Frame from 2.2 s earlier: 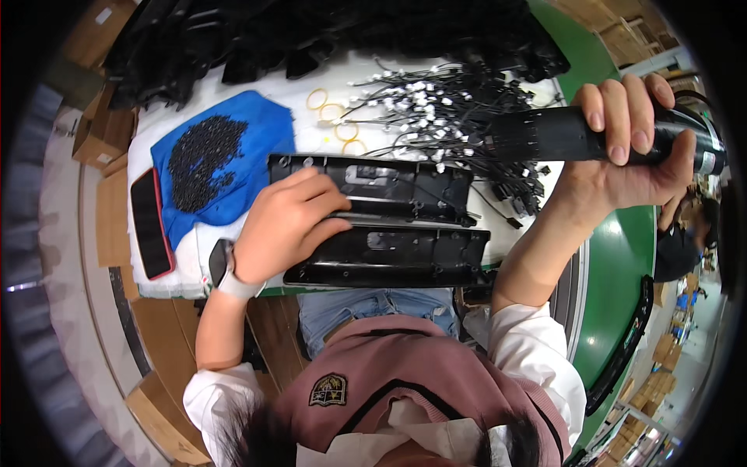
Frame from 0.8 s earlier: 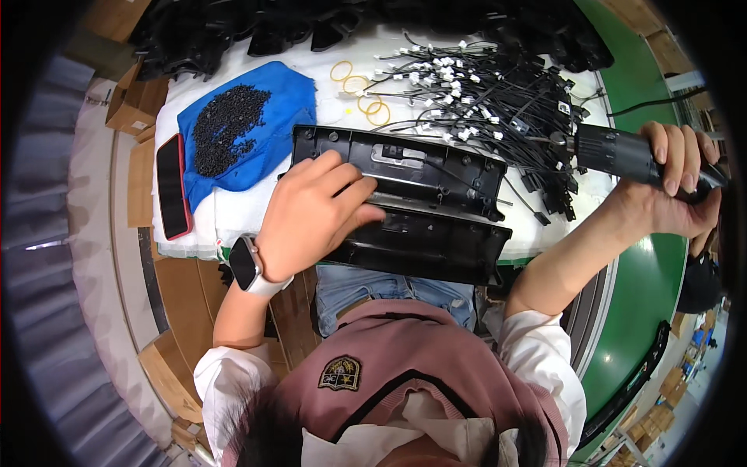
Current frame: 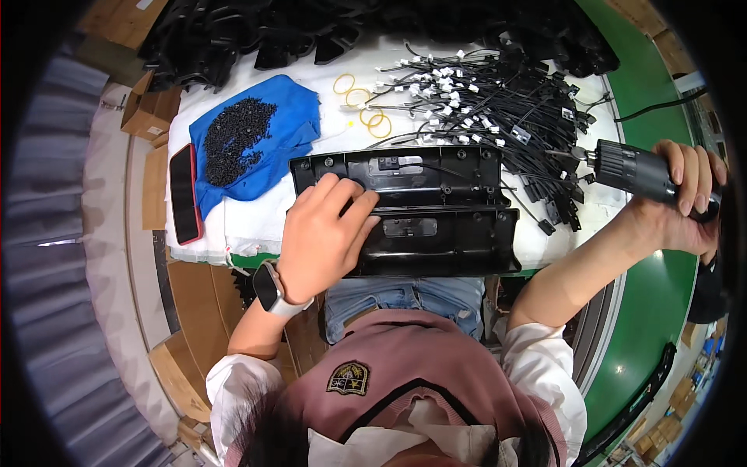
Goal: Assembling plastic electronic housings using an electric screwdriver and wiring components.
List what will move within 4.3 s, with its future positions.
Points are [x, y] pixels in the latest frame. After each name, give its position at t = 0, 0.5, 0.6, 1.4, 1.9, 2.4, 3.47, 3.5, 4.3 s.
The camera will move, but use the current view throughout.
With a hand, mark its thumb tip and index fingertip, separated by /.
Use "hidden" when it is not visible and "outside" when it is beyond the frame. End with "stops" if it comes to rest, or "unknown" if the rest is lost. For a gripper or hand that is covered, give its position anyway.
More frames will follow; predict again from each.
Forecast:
black electric screwdriver: [648, 175] [670, 195] [671, 199] [667, 198] [643, 280] [576, 377] [479, 263] [472, 260] [458, 208]
black cable with white connector: hidden hidden [546, 78] [465, 114] [359, 174] [417, 307] [398, 246] [397, 246] [387, 247]
left hand: [368, 223]/[373, 198] [497, 82]/[497, 74] [524, 75]/[521, 65] outside [234, 91]/[227, 65] [390, 246]/[394, 226] [400, 238]/[388, 233] [398, 238]/[387, 233] [394, 242]/[394, 230]

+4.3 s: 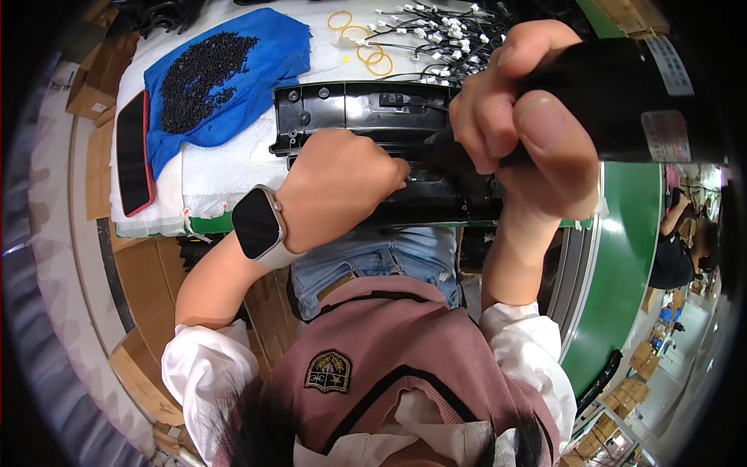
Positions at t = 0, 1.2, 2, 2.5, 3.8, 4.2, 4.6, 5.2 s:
black electric screwdriver: [584, 107] [614, 213] [579, 211] [563, 216] [534, 131] [525, 118] [546, 124] [649, 278]
black plastic housing: [379, 113] [379, 113] [379, 113] [379, 113] [379, 113] [379, 113] [379, 113] [407, 100]
black plastic housing: [409, 195] [399, 179] [399, 179] [399, 179] [377, 178] [359, 178] [361, 180] [430, 127]
black cable with white connector: [418, 177] [443, 197] hidden hidden hidden hidden hidden hidden
left hand: [393, 187]/[391, 174] [218, 66]/[210, 65] [386, 202]/[382, 193] [383, 211]/[374, 192] [379, 241]/[384, 204] [383, 239]/[383, 205] [376, 222]/[372, 215] [364, 139]/[352, 113]
right hand: [554, 133]/[515, 56] [648, 271]/[637, 174] [692, 285]/[700, 211] [683, 290]/[686, 205] [587, 134]/[529, 44] [493, 107]/[480, 55] [441, 122]/[457, 75] [646, 300]/[650, 239]

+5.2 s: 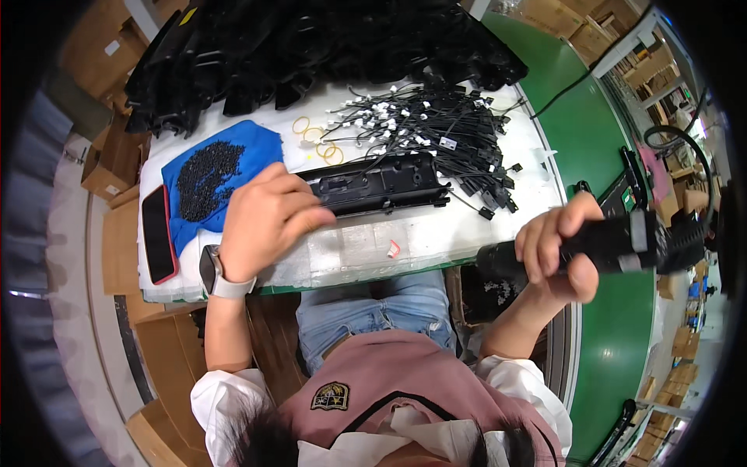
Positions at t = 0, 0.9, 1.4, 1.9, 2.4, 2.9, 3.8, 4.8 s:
black electric screwdriver: [584, 249] [520, 134] stops
black plastic housing: [356, 180] [387, 212] [167, 371] [230, 401] [217, 364] [217, 364] hidden hidden
black plastic housing: [360, 196] [390, 235] [169, 378] [228, 410] [221, 379] [221, 379] hidden hidden
black plastic housing: hidden hidden hidden hidden hidden hidden [457, 40] [444, 31]
left hand: [325, 215]/[315, 197] [324, 243]/[316, 216] [178, 380]/[182, 370] [271, 383]/[284, 392] [306, 397]/[310, 399] [168, 339]/[168, 334] [410, 199]/[418, 190] [412, 201]/[415, 197]
right hand: [580, 268]/[570, 215] [461, 176]/[457, 152] [284, 413]/[291, 398] [226, 443]/[215, 446] [204, 449]/[195, 447] [355, 226]/[342, 209] [483, 34]/[487, 31] [473, 29]/[477, 28]

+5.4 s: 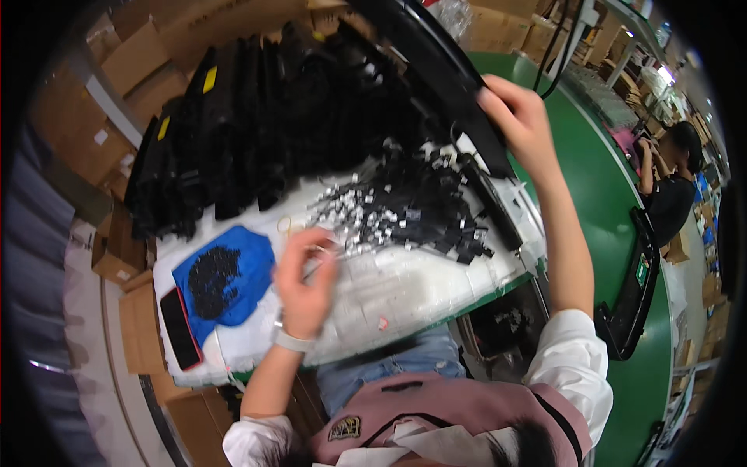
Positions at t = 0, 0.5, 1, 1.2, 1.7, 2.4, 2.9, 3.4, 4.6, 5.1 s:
black electric screwdriver: [493, 204] [493, 204] [494, 183] [503, 191] [573, 171] [498, 129] [470, 132] [458, 133] hidden hidden
black plastic housing: [438, 64] [373, 265] stops
black plastic housing: [430, 79] [377, 314] stops
black cable with white connector: hidden hidden hidden hidden hidden hidden hidden hidden [413, 155] [351, 139]
left hand: [333, 254]/[328, 236] [293, 318]/[283, 301] [232, 267]/[223, 269] [225, 262]/[218, 267] [220, 241]/[220, 242] [414, 206]/[412, 203] [392, 208]/[388, 204] [385, 218]/[381, 207] [410, 150]/[395, 145] [330, 101]/[311, 82]
right hand: [485, 100]/[482, 98] [421, 285]/[410, 273] [502, 200]/[512, 185] [498, 201]/[512, 181] [587, 171]/[557, 116] [576, 76]/[531, 52] [538, 84]/[499, 74] [525, 67]/[484, 61] unknown

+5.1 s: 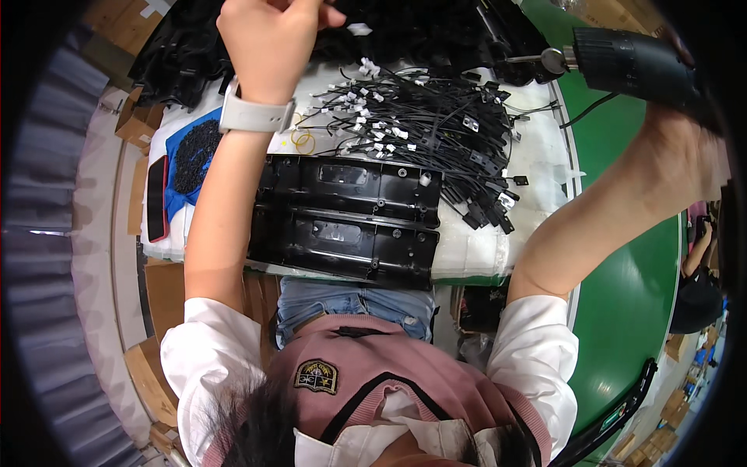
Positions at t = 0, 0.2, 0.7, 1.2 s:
black electric screwdriver: hidden hidden [599, 42] [525, 43]
black cable with white connector: [344, 26] [354, 47] [283, 45] [374, 160]
left hand: outside [315, 43]/[313, 36] [249, 66]/[247, 60] [306, 163]/[305, 152]

